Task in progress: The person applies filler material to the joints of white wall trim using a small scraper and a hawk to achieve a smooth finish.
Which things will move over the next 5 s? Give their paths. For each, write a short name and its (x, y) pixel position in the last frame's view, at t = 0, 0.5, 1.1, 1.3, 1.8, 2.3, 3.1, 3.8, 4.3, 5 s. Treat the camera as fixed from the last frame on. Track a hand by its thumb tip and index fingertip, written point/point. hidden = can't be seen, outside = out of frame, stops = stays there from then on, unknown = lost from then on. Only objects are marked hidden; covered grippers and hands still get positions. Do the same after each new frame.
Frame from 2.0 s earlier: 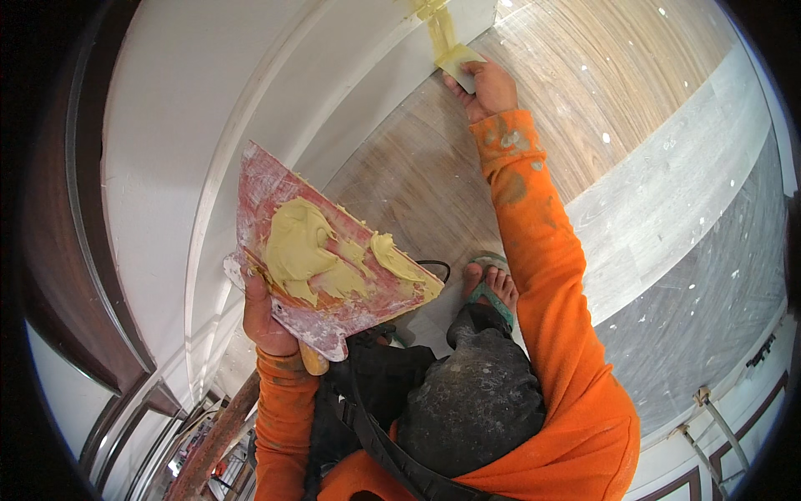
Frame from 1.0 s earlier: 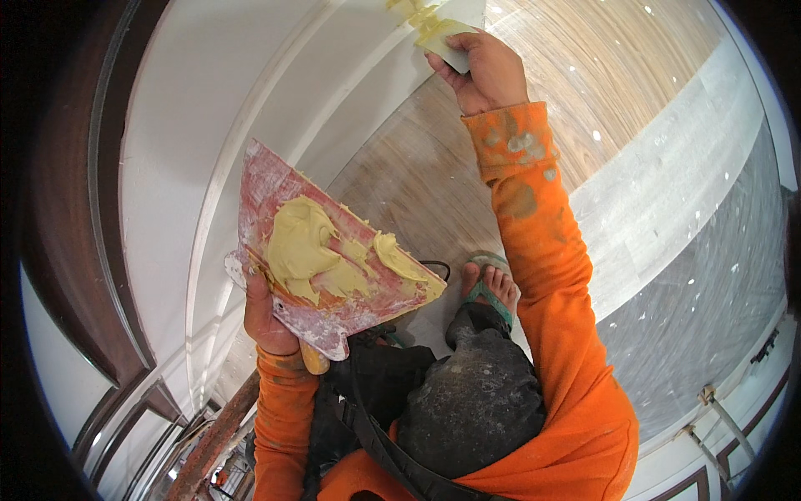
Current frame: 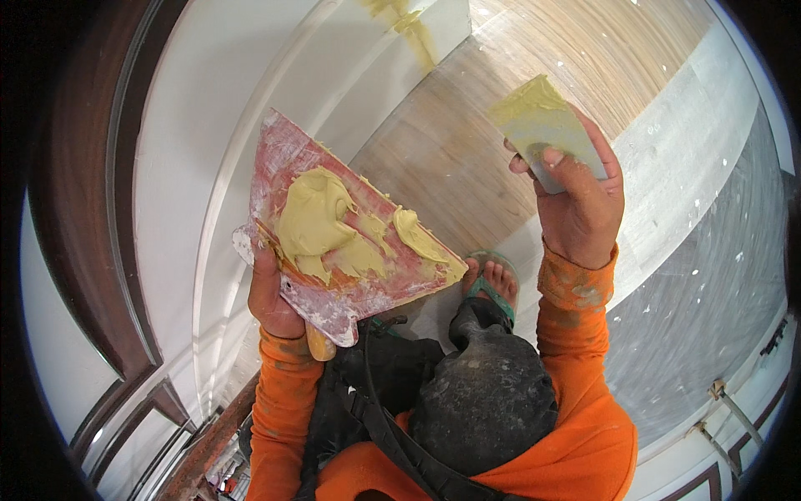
red hawk with yellow filler: (335, 233) (342, 223) (336, 220) (334, 223) (331, 217) (330, 214) (324, 222) (310, 219) (303, 218) (313, 212)
small flat scraper: (547, 132) (525, 176) (484, 240) (472, 243) (510, 198) (507, 213) (481, 212) (482, 195) (469, 191) (476, 188)
left hand: (253, 246)/(286, 198) (265, 233)/(299, 190) (259, 237)/(291, 192) (255, 245)/(288, 195) (256, 237)/(285, 192) (252, 236)/(287, 185) (237, 248)/(270, 190) (266, 290)/(255, 244) (258, 290)/(262, 237) (266, 262)/(271, 197)
right hand: (551, 153)/(546, 104) (525, 205)/(517, 154) (490, 245)/(469, 227) (485, 241)/(458, 230) (517, 222)/(501, 180) (508, 240)/(501, 188) (487, 234)/(460, 196) (494, 187)/(490, 172) (480, 184)/(477, 167) (481, 181)/(478, 167)

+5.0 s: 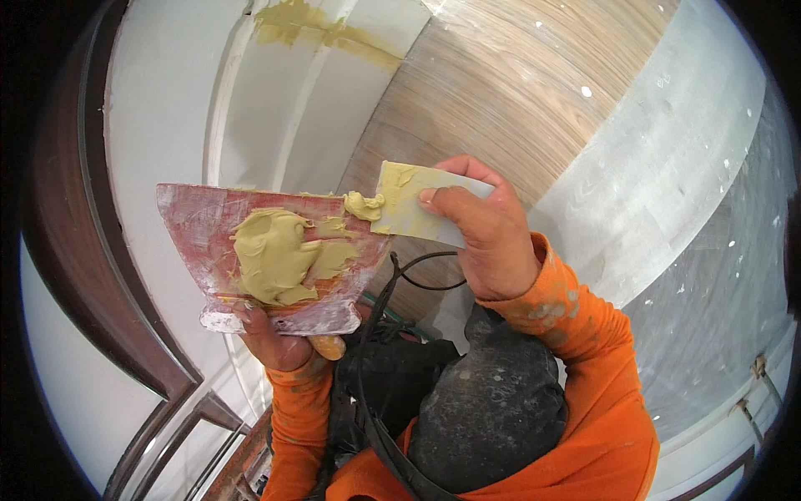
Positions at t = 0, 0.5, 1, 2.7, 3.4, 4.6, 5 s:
red hawk with yellow filler: (278, 254) (280, 252) (353, 244) (334, 258) (340, 230) (335, 245) (347, 172)
small flat scraper: (425, 203) (415, 200) (500, 230) (493, 215) (459, 269) (478, 114) (490, 112)
left hand: (239, 309)/(244, 246) (239, 308)/(249, 257) (285, 249)/(317, 203) (277, 251)/(307, 212) (271, 237)/(304, 189) (246, 222)/(285, 190) (263, 162)/(311, 138)
right hand: (429, 196)/(427, 178) (419, 187)/(416, 174) (502, 264)/(521, 224) (492, 203)/(480, 180) (480, 279)/(457, 281) (486, 123)/(479, 110) (506, 112)/(488, 107)

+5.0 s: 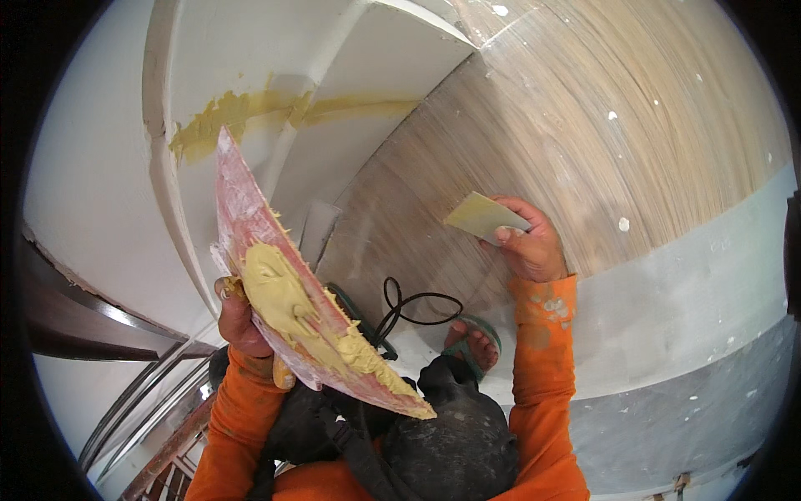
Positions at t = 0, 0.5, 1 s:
small flat scraper: (484, 218) (490, 219) (504, 224)
left hand: (220, 286)/(260, 265) (219, 293)/(266, 259) (224, 321)/(264, 272)
right hand: (499, 230)/(487, 205) (512, 226)/(496, 202) (527, 232)/(511, 208)

